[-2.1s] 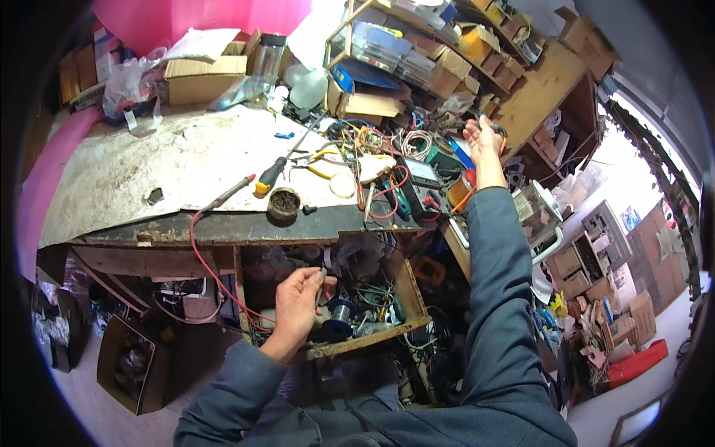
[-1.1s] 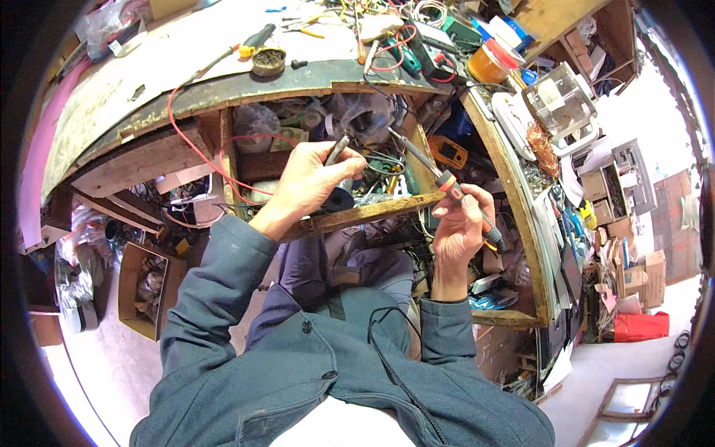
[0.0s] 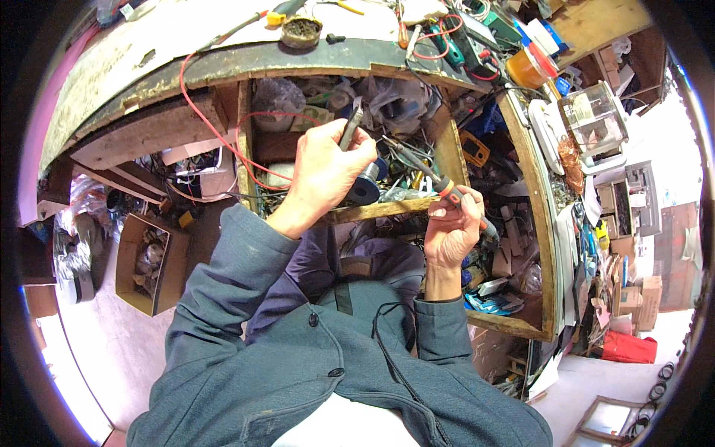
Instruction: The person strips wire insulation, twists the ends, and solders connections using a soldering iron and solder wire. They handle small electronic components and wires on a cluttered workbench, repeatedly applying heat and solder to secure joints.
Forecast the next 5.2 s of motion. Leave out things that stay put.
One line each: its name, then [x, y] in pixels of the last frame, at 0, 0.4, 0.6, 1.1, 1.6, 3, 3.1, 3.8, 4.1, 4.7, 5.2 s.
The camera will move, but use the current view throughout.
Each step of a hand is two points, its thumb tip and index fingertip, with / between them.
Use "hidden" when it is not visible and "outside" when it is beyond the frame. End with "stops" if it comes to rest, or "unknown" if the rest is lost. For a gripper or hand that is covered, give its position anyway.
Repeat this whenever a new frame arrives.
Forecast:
black test probe with lead: [351, 127] [352, 128] [352, 128] [352, 128] [350, 128] [349, 129] [350, 128] [369, 133] [367, 133] [354, 150] [355, 149]
left hand: [370, 146]/[363, 150] [369, 147]/[363, 151] [370, 147]/[362, 151] [369, 147]/[361, 150] [368, 146]/[360, 149] [367, 146]/[361, 149] [368, 145]/[362, 149] [365, 136]/[371, 144] [364, 130]/[368, 144] [355, 132]/[368, 149] [353, 131]/[370, 150]
right hand: [471, 198]/[465, 189] [471, 199]/[463, 191] [471, 199]/[463, 191] [469, 198]/[463, 192] [465, 205]/[461, 195] [462, 208]/[459, 197] [464, 207]/[461, 197] [475, 210]/[475, 195] [476, 206]/[477, 190] [464, 212]/[467, 192] [451, 216]/[461, 197]

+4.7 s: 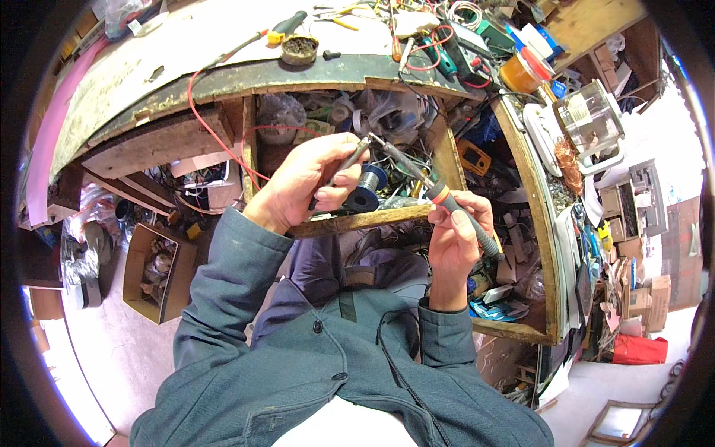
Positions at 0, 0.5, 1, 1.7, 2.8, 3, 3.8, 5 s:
black test probe with lead: [351, 160] [352, 158] [353, 158] [353, 157] [363, 142] stops
left hand: [351, 142]/[365, 158] [350, 142]/[366, 160] [351, 141]/[365, 161] [350, 140]/[367, 161] [358, 158]/[354, 151] [355, 158]/[355, 147] [353, 159]/[361, 140] [353, 160]/[363, 140]
right hand: [459, 216]/[462, 197] [446, 220]/[455, 201] [445, 222]/[456, 201] [448, 222]/[457, 204] [433, 223]/[446, 207] [431, 226]/[444, 210] [433, 228]/[447, 212] [440, 228]/[455, 211]

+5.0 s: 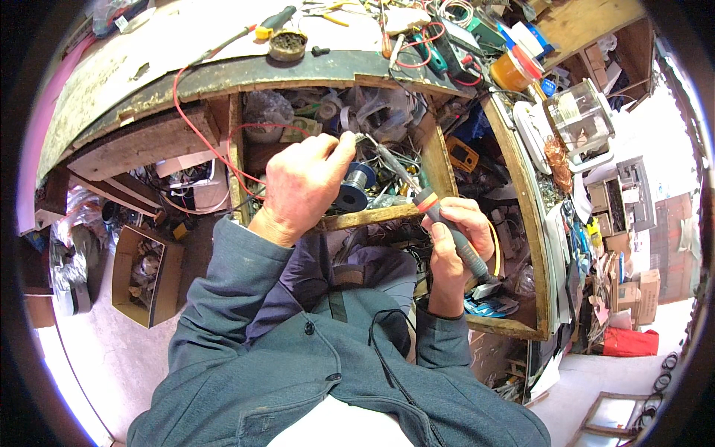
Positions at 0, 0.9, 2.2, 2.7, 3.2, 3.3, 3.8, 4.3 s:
grey and orange soldering iron: [429, 202] [430, 194] [427, 194] [512, 133] [546, 13] [548, 7] [535, 10] outside
black test probe with lead: [356, 139] [335, 149] [339, 145] [351, 145] [369, 148] [367, 144] [373, 149] [379, 157]
left hand: [341, 158]/[352, 138] [336, 135]/[342, 143] [346, 150]/[344, 149] [353, 155]/[348, 147] [360, 163]/[361, 147] [359, 161]/[360, 143] [365, 168]/[366, 150] [375, 172]/[379, 154]
right hand: [431, 227]/[446, 210] [443, 214]/[450, 195] [446, 211]/[449, 196] [520, 143]/[524, 140] [539, 9]/[537, 11] [537, 0]/[535, 3] [522, 5]/[523, 10] outside

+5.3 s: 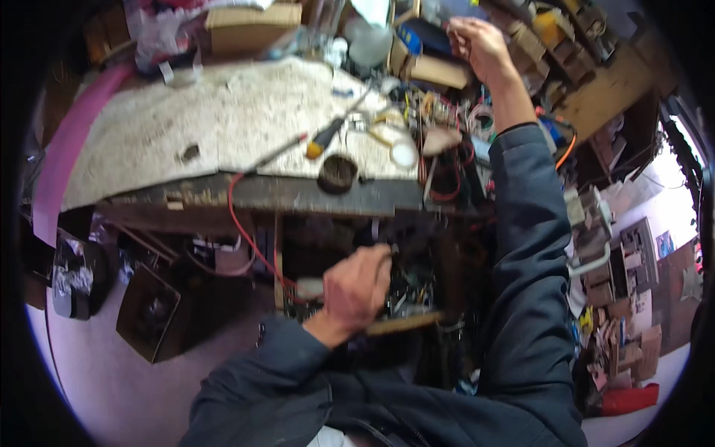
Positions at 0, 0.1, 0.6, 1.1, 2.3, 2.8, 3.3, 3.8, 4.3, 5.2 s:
black test probe with lead: [391, 250] [387, 244] [376, 252] [387, 261] [385, 298] [382, 298] [380, 296] [374, 301] [378, 299] [374, 265]
left hand: [387, 263]/[387, 248] [384, 254]/[381, 241] [372, 247]/[378, 237] [362, 265]/[368, 249] [354, 305]/[360, 293] [354, 305]/[358, 297] [355, 304]/[356, 293] [349, 308]/[349, 298] [352, 308]/[350, 299] [343, 279]/[346, 278]
right hand: [453, 23]/[448, 23] [461, 38]/[453, 37] [374, 272]/[382, 240] [400, 274]/[401, 259] [393, 300]/[396, 292] [391, 300]/[392, 292] [389, 299]/[394, 291] [383, 304]/[385, 296] [387, 304]/[390, 296] [401, 285]/[409, 277]

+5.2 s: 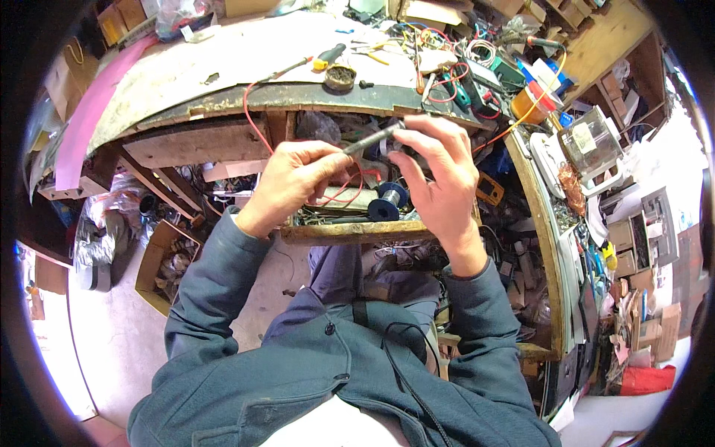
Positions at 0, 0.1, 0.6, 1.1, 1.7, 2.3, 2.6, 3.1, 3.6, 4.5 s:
black test probe with lead: [370, 140] [361, 119] outside [170, 31] [176, 61] [378, 153] [401, 136] [396, 117] [363, 126] [364, 144]
small black plug sleeve: [365, 85] [365, 85] [365, 85] [365, 85] [365, 85] [365, 85] [365, 85] [365, 85] [365, 85] [378, 136]
left hand: [342, 160]/[347, 165] [332, 141]/[340, 147] outside [167, 33]/[177, 32] [182, 53]/[177, 62] [253, 47]/[257, 36] [388, 137]/[393, 135] [329, 113]/[334, 77] [359, 131]/[355, 129] [374, 150]/[375, 135]
right hand: [397, 155]/[400, 137] [389, 163]/[392, 148] [258, 247]/[249, 226] [437, 303]/[420, 290] [447, 227]/[435, 220] [414, 156]/[421, 149] [413, 145]/[417, 135] [434, 143]/[432, 131] [387, 107]/[386, 100] [379, 147]/[384, 138]

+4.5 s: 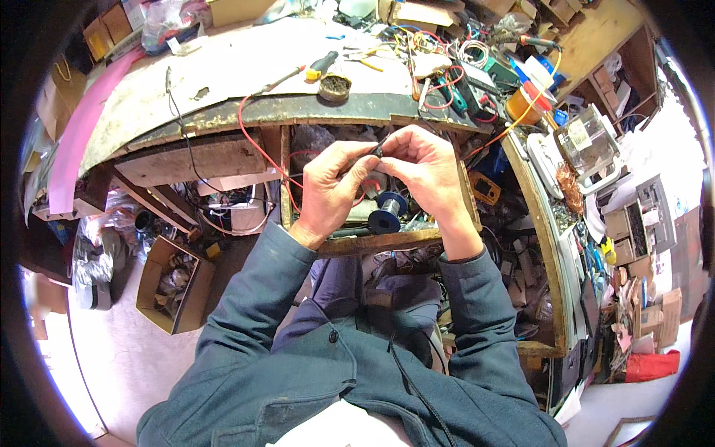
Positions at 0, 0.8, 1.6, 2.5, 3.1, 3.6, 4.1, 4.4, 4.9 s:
black test probe with lead: [363, 158] [373, 156] [375, 164] [380, 159] [379, 149] [343, 126] [323, 75] [326, 76] [331, 77]
small black plug sleeve: [378, 150] [384, 156] [384, 166] [374, 163] [374, 159] [391, 148] [406, 151] stops
left hand: [374, 164]/[374, 148] [372, 166]/[374, 157] [372, 168]/[378, 167] [371, 170]/[375, 167] [365, 160]/[370, 151] [344, 136]/[342, 123] [328, 73]/[327, 71] unknown
right hand: [379, 160]/[383, 151] [395, 157]/[392, 156] [391, 168]/[389, 169] [405, 163]/[404, 167] [374, 173]/[375, 165] [394, 155]/[396, 150] [406, 156]/[409, 151] [402, 158]/[405, 152] [400, 158]/[404, 154]

